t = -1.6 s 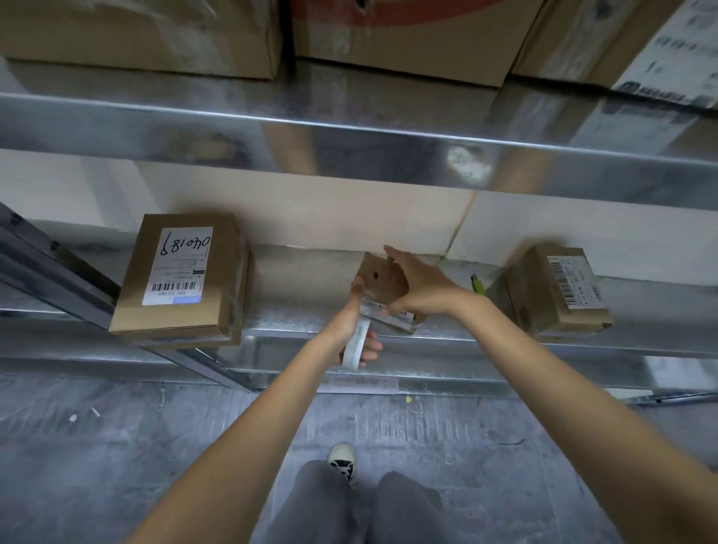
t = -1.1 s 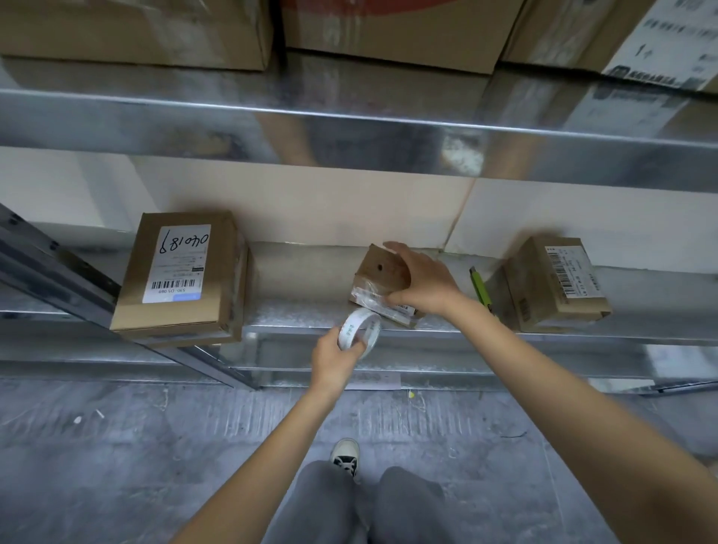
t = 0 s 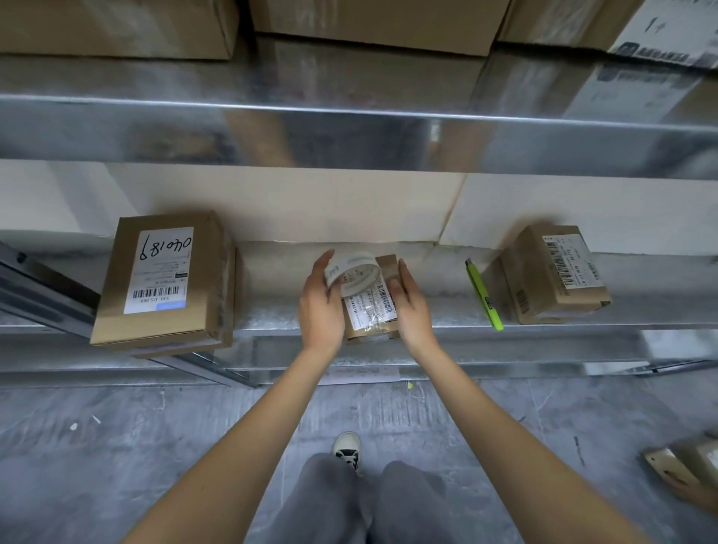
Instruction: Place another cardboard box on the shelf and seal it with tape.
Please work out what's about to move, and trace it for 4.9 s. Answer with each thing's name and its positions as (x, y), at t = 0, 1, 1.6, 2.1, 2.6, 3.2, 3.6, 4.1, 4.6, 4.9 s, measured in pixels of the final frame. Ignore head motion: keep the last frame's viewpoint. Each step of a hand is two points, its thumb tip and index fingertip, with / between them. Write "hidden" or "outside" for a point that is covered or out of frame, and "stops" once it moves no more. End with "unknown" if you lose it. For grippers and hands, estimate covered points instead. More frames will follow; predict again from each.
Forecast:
small cardboard box with red print and white label: (371, 298) (371, 295) (362, 298) (371, 292) (370, 293) (382, 292) (390, 289) (381, 285) (381, 281) (378, 288)
roll of clear tape: (351, 275) (362, 261) (344, 261) (315, 277) (324, 263) (374, 241) (358, 248) (340, 256) (334, 264) (354, 251)
left hand: (331, 280)/(330, 251) (345, 262)/(333, 236) (332, 261)/(322, 266) (295, 286)/(297, 282) (338, 273)/(341, 274) (349, 243)/(348, 248) (330, 250)/(338, 249) (346, 263)/(347, 262) (337, 272)/(347, 275) (357, 256)/(363, 262)
right hand: (394, 280)/(399, 260) (356, 301)/(375, 262) (339, 306)/(375, 255) (338, 305)/(359, 261) (350, 300)/(362, 257) (372, 281)/(394, 246) (381, 280)/(400, 245) (360, 291)/(396, 245) (367, 286)/(369, 247) (384, 275)/(388, 242)

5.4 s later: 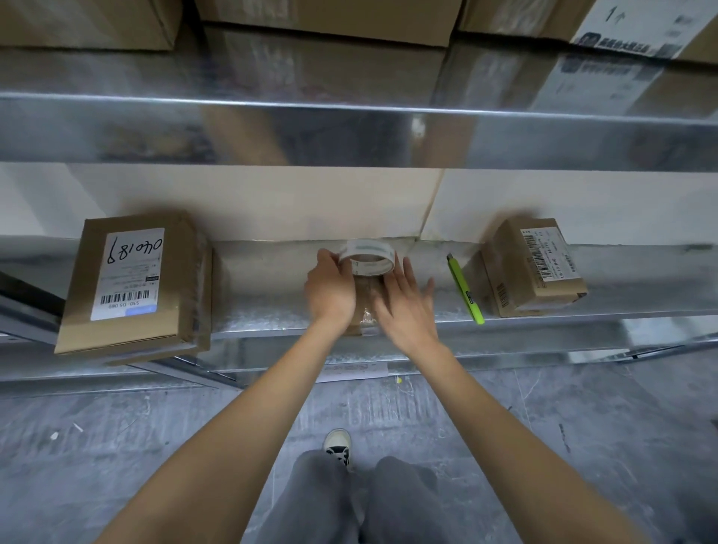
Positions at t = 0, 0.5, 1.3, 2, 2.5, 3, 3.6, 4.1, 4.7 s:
small cardboard box with red print and white label: (368, 294) (366, 292) (368, 285) (374, 282) (378, 278) (384, 277) (386, 276) stops
roll of clear tape: (367, 257) (332, 262) (310, 289) (346, 327) (347, 350) (353, 338) (358, 353) (354, 355) (352, 355)
lime green utility knife: (466, 289) (466, 289) (466, 289) (466, 289) (466, 289) (466, 289) (466, 289) (458, 273) (377, 309)
left hand: (339, 257)/(336, 265) (310, 261)/(303, 271) (299, 302)/(301, 295) (355, 303)/(345, 273) (358, 318)/(353, 286) (361, 320)/(346, 276) (360, 316)/(361, 283) (359, 320)/(361, 283) (356, 321)/(363, 284)
right hand: (376, 289)/(383, 261) (362, 292)/(388, 255) (344, 301)/(351, 263) (375, 310)/(354, 270) (383, 308)/(358, 270) (385, 299)/(360, 271) (386, 276)/(371, 256) (458, 280)/(465, 290) (394, 318)/(389, 314)

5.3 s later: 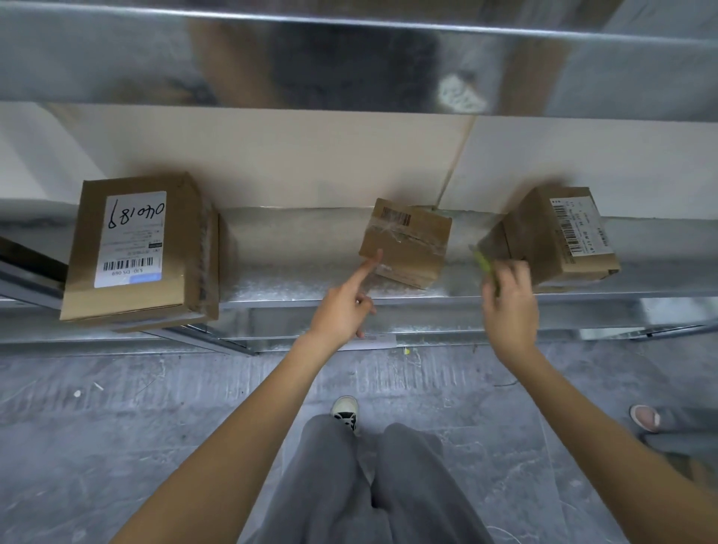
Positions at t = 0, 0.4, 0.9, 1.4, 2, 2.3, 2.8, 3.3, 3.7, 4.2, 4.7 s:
small cardboard box with red print and white label: (405, 243) (405, 243) (401, 243) (395, 255) (390, 242) (386, 240) (395, 240) (395, 243) (394, 270) (392, 267) (382, 269)
roll of clear tape: (367, 314) (369, 304) (317, 281) (265, 258) (276, 263) stops
lime green utility knife: (486, 267) (463, 238) (469, 255) stops
left hand: (363, 296)/(379, 251) (367, 300)/(372, 245) (312, 239)/(293, 181) (317, 248)/(314, 217) (354, 227)/(361, 216) (354, 231)/(360, 221) (355, 228)/(363, 218) (354, 227)/(362, 220) (366, 240)/(368, 229) (348, 247)/(354, 235) (346, 216)/(360, 244)
right hand: (493, 281)/(491, 269) (471, 252)/(473, 229) (406, 288)/(427, 211) (412, 271)/(417, 232) (393, 246)/(393, 187) (366, 252)/(371, 196) (364, 262)/(376, 198) (380, 263)/(372, 233) (378, 230)/(370, 213) (374, 324)/(366, 284) (389, 262)/(395, 237)

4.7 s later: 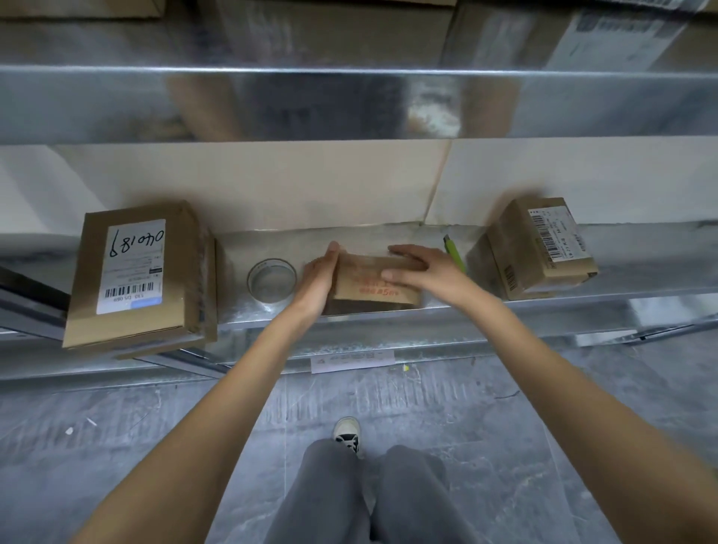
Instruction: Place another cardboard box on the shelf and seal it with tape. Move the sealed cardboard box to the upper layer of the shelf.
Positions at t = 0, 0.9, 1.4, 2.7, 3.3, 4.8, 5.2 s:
small cardboard box with red print and white label: (375, 283) (382, 270) (378, 270) (682, 237) hidden outside outside
left hand: (338, 234)/(352, 261) (342, 236)/(356, 240) (336, 255)/(335, 244) (646, 225)/(668, 229) unknown
right hand: (381, 275)/(386, 252) (397, 246)/(408, 226) (356, 304)/(354, 269) outside unknown

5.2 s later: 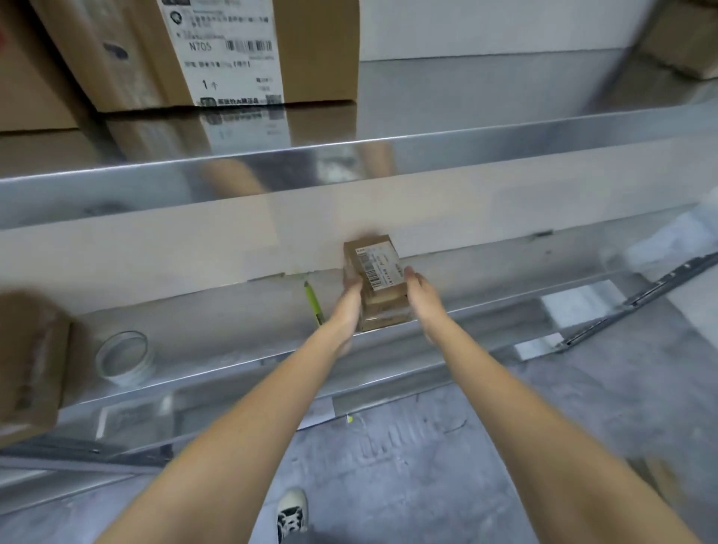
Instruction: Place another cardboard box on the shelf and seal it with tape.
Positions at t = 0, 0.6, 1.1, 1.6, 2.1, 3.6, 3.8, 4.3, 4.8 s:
small cardboard box with barcode label: (377, 280) (327, 272) (229, 330) (220, 330) (235, 323) (206, 326) (211, 322) stops
roll of clear tape: (125, 358) (125, 358) (125, 358) (125, 358) (125, 358) (96, 351) (116, 358) (160, 362) (158, 361)
left hand: (361, 275)/(377, 273) (290, 283)/(286, 275) (144, 348)/(159, 351) (139, 331)/(159, 329) (173, 321)/(182, 309) (104, 361)/(117, 380) (119, 370)/(136, 390) (163, 369)/(171, 384) (155, 332)/(171, 365)
right hand: (408, 268)/(402, 277) (341, 271)/(345, 267) (227, 292)/(225, 295) (236, 285)/(241, 318) (250, 305)/(259, 302) (144, 305)/(152, 298) (106, 323)/(125, 339) (148, 339)/(149, 335) (173, 287)/(174, 295)

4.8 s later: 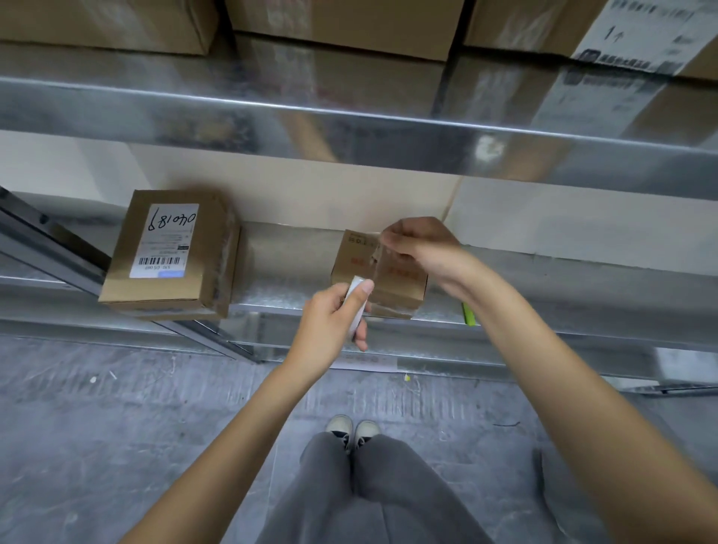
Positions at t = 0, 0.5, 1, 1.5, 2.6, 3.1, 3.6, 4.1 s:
small cardboard box with barcode label: (379, 275) (379, 275) (379, 275) (379, 275) (377, 274) (377, 269) (373, 273) (355, 287)
roll of clear tape: (357, 306) (372, 317) (361, 327) (361, 322) (347, 326) (337, 327) (339, 328) (341, 266)
left hand: (367, 281)/(366, 313) (371, 310)/(375, 330) (366, 296)/(365, 322) (364, 292)/(365, 314) (362, 301)/(357, 258) (362, 300)/(355, 259) (369, 297)/(358, 258) (333, 271)/(332, 266)
right hand: (380, 238)/(383, 247) (388, 244)/(392, 237) (379, 233)/(383, 230) (375, 234)/(379, 231) (387, 248)/(383, 258) (372, 306)/(355, 275) (368, 301)/(385, 235) (363, 291)/(379, 277)

